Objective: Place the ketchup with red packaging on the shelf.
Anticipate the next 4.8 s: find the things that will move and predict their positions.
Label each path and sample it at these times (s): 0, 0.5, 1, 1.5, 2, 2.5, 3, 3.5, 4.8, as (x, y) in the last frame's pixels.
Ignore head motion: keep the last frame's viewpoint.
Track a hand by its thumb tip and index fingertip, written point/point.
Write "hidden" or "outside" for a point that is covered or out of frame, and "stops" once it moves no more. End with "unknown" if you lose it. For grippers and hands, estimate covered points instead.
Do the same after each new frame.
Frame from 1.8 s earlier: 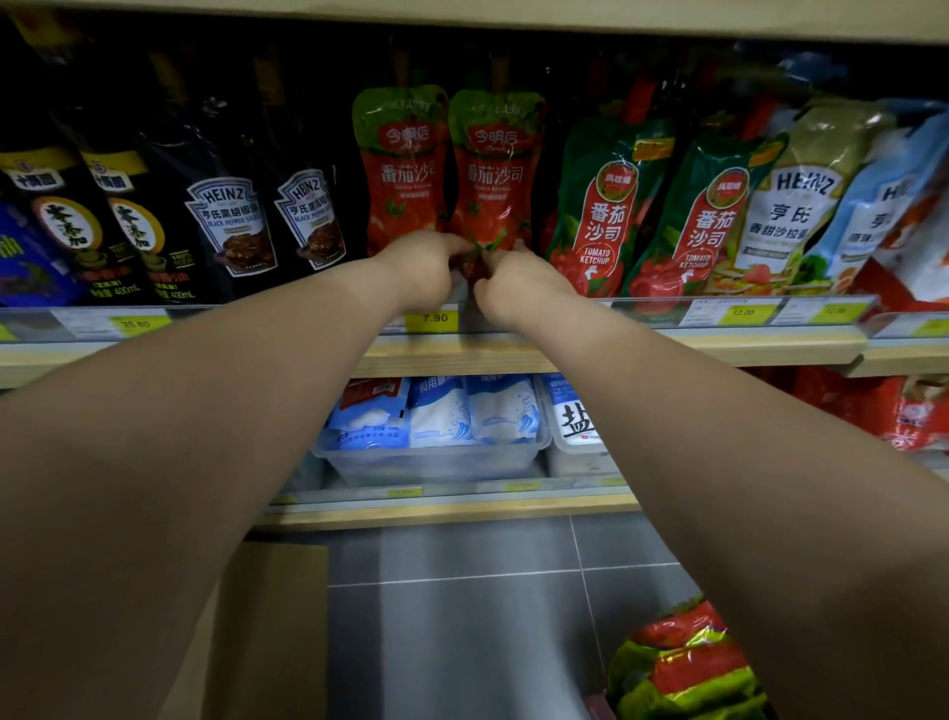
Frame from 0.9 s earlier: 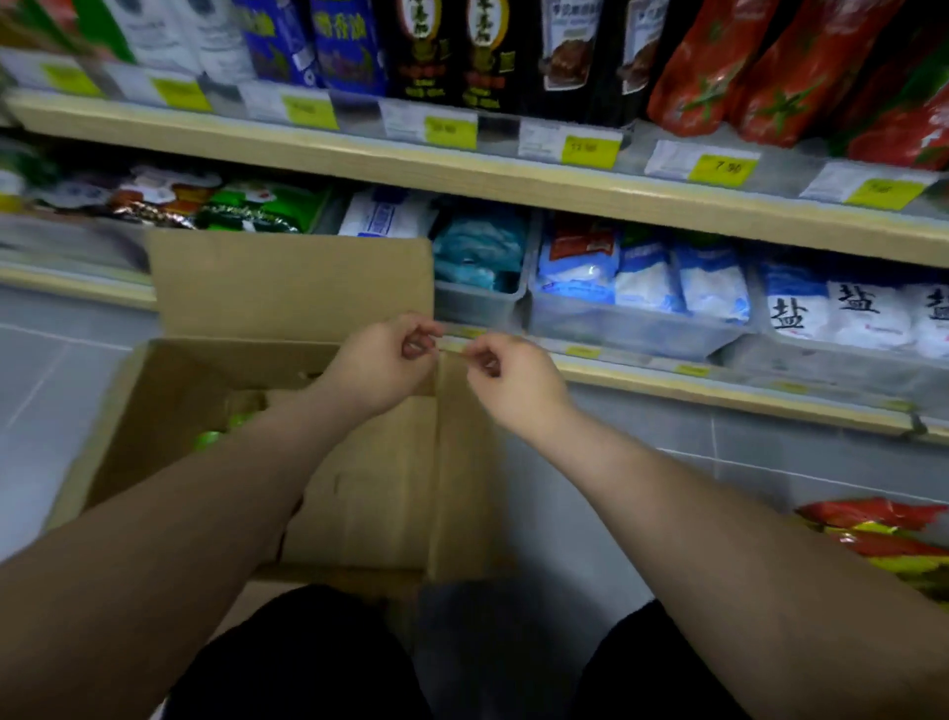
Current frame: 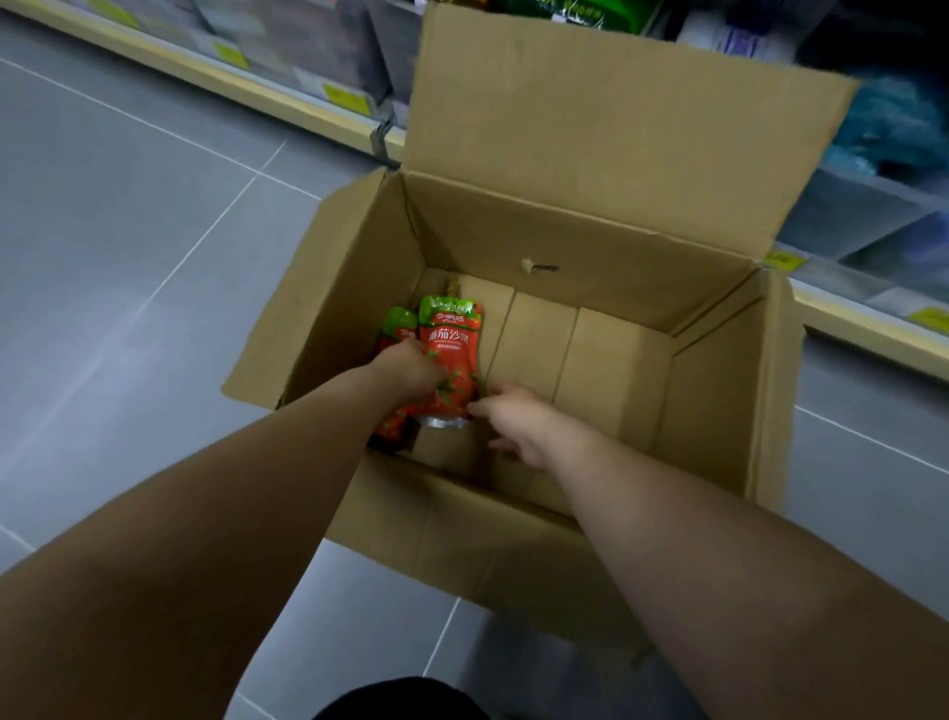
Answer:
red ketchup pouch with green top: (448, 361) (466, 400) (507, 383) (761, 268) outside hidden hidden hidden hidden
left hand: (449, 369)/(435, 360) (455, 414)/(449, 419) (497, 394)/(483, 393) (705, 320)/(643, 285) outside unknown
right hand: (467, 406)/(477, 391) (480, 423)/(480, 427) (511, 419)/(526, 401) (706, 359)/(738, 334) outside outside outside outside (615, 342)/(621, 314)

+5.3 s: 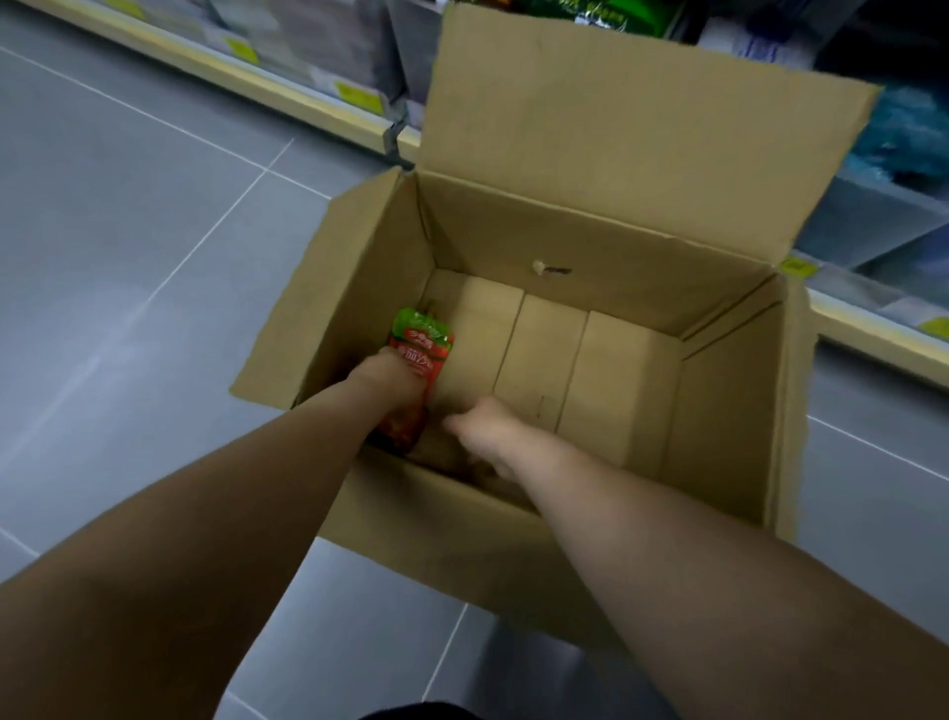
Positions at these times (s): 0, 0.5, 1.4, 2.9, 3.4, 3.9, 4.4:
red ketchup pouch with green top: (412, 374) (429, 392) (831, 231) hidden hidden hidden hidden
left hand: (419, 395)/(403, 382) (433, 394)/(414, 393) (737, 290)/(694, 227) unknown
right hand: (439, 421)/(451, 417) (446, 430)/(449, 426) (725, 363)/(757, 306) outside outside outside outside

